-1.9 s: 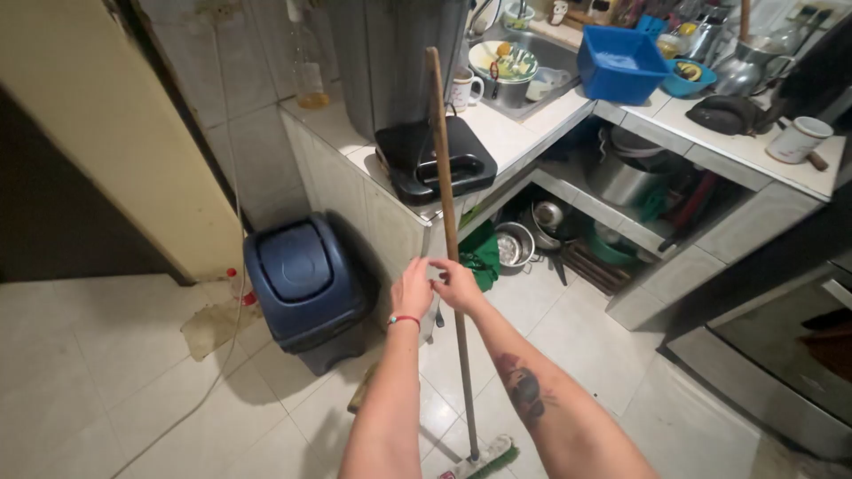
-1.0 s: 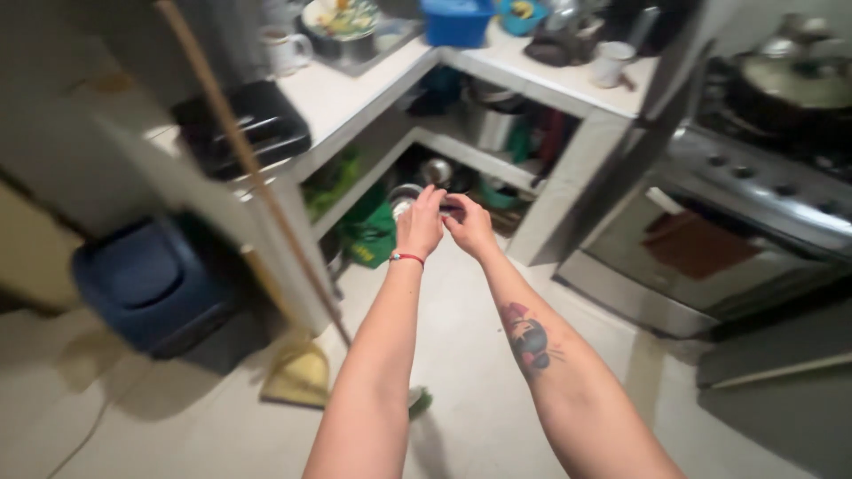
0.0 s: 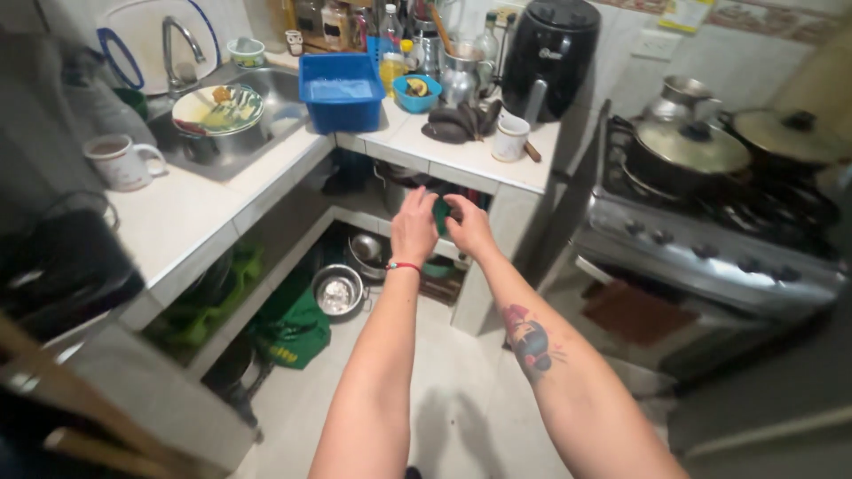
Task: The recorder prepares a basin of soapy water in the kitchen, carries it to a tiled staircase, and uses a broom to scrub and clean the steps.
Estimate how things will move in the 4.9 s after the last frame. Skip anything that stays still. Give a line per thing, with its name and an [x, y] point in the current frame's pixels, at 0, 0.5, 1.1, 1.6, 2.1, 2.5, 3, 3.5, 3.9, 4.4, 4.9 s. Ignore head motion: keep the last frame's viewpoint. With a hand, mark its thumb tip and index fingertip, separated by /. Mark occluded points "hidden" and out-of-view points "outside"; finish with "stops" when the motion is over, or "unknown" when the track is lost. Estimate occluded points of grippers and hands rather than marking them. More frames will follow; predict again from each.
blue plastic basin: [341, 90] [341, 90] [341, 90] outside outside outside outside outside outside outside [478, 56]
left hand: [430, 214]/[435, 195] [427, 135]/[428, 112] [406, 78]/[399, 70] [383, 78]/[353, 63] [386, 80]/[353, 67] [379, 83]/[342, 63] [361, 89]/[346, 68] [368, 91]/[347, 64] [368, 85]/[360, 74] [363, 97]/[347, 75] [378, 141]/[360, 123]
right hand: [447, 218]/[446, 197] [434, 135]/[431, 118] [410, 84]/[405, 72] [412, 81]/[410, 66] [413, 80]/[406, 73] [422, 83]/[422, 53] [434, 82]/[436, 55] [429, 85]/[441, 64] [436, 91]/[435, 83] [442, 98]/[436, 82] [459, 123]/[449, 108]

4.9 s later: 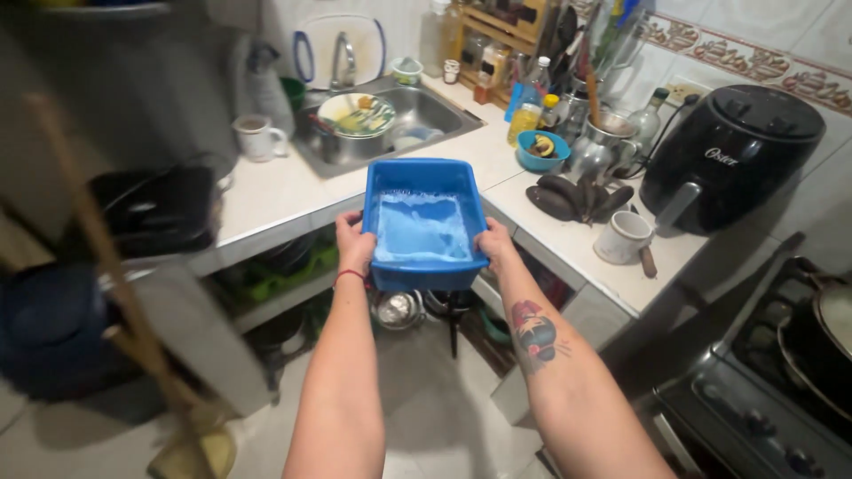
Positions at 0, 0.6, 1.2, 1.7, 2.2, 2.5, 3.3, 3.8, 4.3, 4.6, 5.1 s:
blue plastic basin: [423, 222] [400, 303] outside outside hidden hidden hidden hidden hidden hidden hidden
left hand: [370, 238]/[358, 214] [341, 323]/[319, 299] outside outside unknown
right hand: [474, 243]/[471, 222] [462, 313]/[451, 289] [301, 429]/[278, 410] outside outside unknown

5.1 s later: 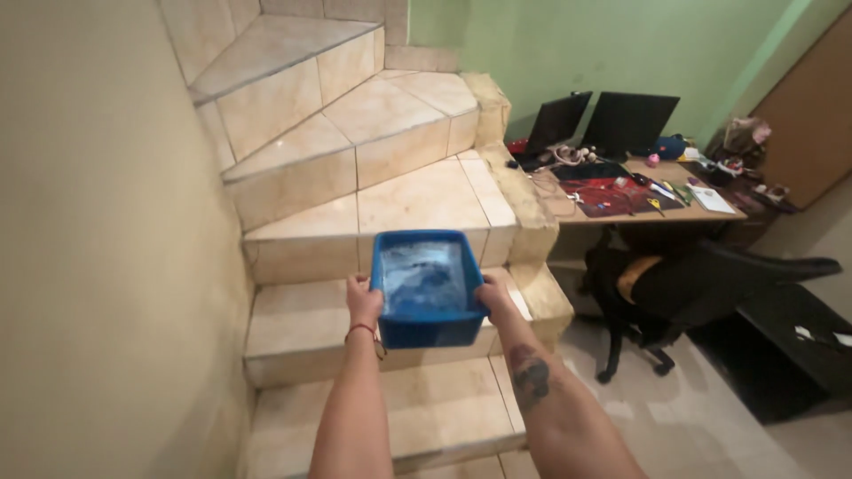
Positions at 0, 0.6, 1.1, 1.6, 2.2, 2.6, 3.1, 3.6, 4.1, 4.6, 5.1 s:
blue plastic basin: [427, 286] [410, 230] [406, 223] [403, 218] [386, 189] [380, 162] [376, 141] [379, 134] [348, 115] [321, 78] [333, 78]
left hand: [374, 289]/[364, 276] [365, 227]/[355, 219] [365, 222]/[357, 214] [362, 219]/[353, 210] [341, 187]/[332, 180] [338, 160]/[328, 153] [334, 143]/[323, 137] [338, 136]/[328, 129] [306, 111]/[294, 109] [278, 73]/[265, 72] [296, 76]/[282, 72]
right hand: [475, 293]/[468, 281] [450, 231]/[445, 224] [445, 228]/[440, 221] [441, 221]/[436, 214] [427, 196]/[423, 189] [421, 162]/[415, 157] [414, 137]/[408, 134] [416, 134]/[410, 131] [385, 112]/[380, 109] [359, 78]/[355, 75] [372, 82]/[367, 78]

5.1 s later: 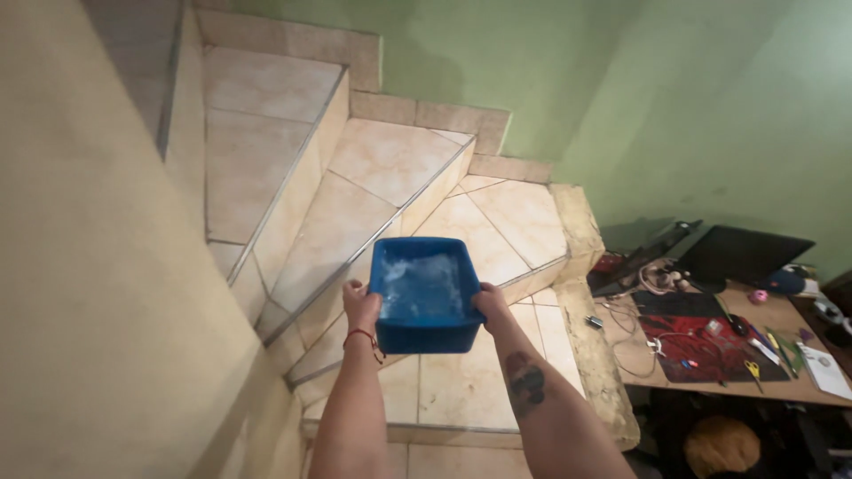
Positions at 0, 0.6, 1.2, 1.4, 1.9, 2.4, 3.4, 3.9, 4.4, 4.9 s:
blue plastic basin: [423, 293] [436, 274] [451, 212] [456, 178] [423, 136] [354, 102] [274, 100] [301, 78] [348, 101] [341, 113]
left hand: [378, 293]/[362, 282] [387, 271]/[372, 258] [408, 211]/[391, 202] [415, 187]/[397, 176] [386, 145]/[368, 136] [318, 123]/[299, 116] [238, 122]/[212, 128] [271, 108]/[252, 101] [317, 118]/[297, 111] [308, 130]/[287, 130]
right hand: [472, 301]/[467, 287] [484, 289]/[480, 272] [495, 221]/[490, 207] [500, 186]/[493, 174] [467, 139]/[458, 129] [399, 102]/[388, 90] [303, 78]/[299, 80] [341, 67]/[329, 61] [385, 92]/[375, 87] [375, 97]/[367, 94]

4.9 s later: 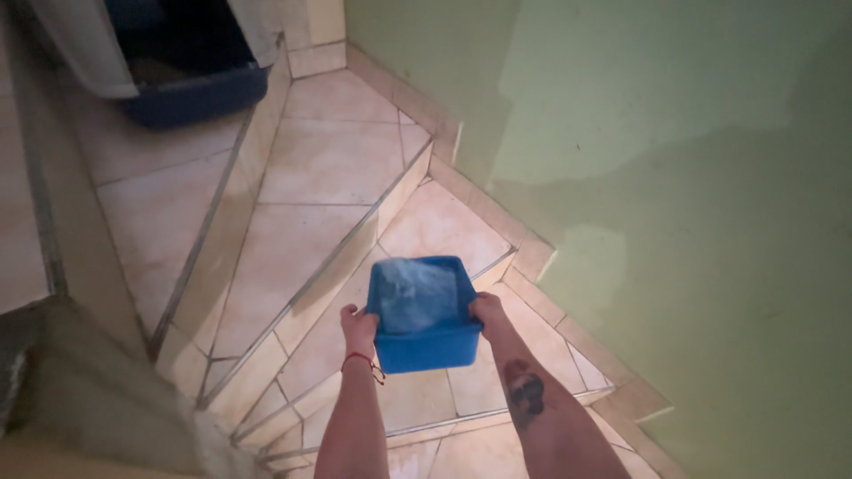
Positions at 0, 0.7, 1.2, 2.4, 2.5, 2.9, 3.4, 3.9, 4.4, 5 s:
blue plastic basin: [422, 311] [425, 316] [370, 322] [148, 293] [101, 291] outside outside outside outside outside
left hand: [374, 318]/[357, 304] [375, 330]/[362, 314] [313, 337]/[296, 323] [61, 327]/[11, 317] [9, 342]/outside outside outside outside outside outside
right hand: [470, 310]/[465, 300] [477, 329]/[472, 310] [427, 327]/[421, 309] [232, 268]/[223, 247] [197, 271]/[184, 250] [33, 280]/[2, 260] outside outside outside outside

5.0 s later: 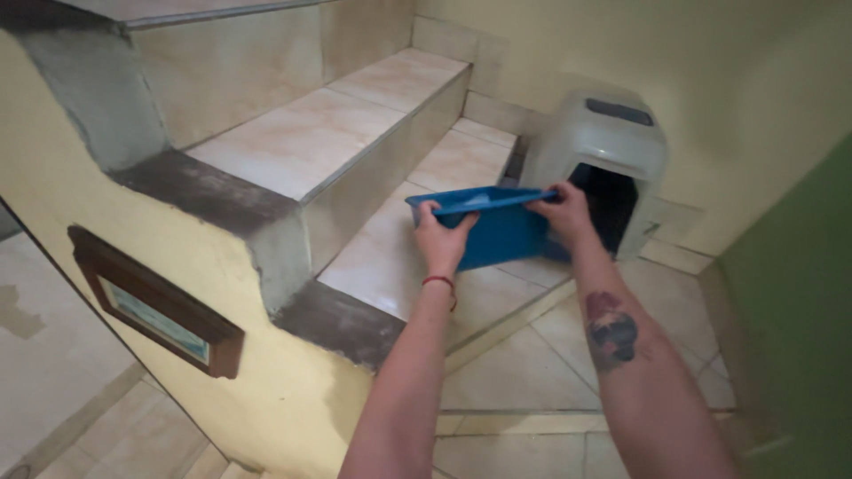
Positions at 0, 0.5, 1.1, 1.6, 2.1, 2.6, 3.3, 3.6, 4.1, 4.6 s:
blue plastic basin: [486, 224] [493, 221] [497, 223] [498, 231] [501, 232] [502, 237] [509, 250] [555, 272] [696, 350] [771, 407]
left hand: [475, 211]/[439, 206] [483, 205]/[448, 204] [483, 205]/[445, 205] [499, 222]/[463, 216] [503, 234]/[467, 228] [503, 250]/[468, 241] [481, 265]/[470, 258] [511, 290]/[510, 275] [645, 359]/[647, 336] [716, 404]/[714, 379]
right hand: [526, 202]/[539, 195] [534, 195]/[545, 188] [534, 193]/[545, 182] [546, 223]/[559, 217] [558, 238]/[565, 218] [574, 228]/[562, 235] [561, 290]/[561, 280] [610, 325]/[609, 312] [762, 406]/[763, 399] outside

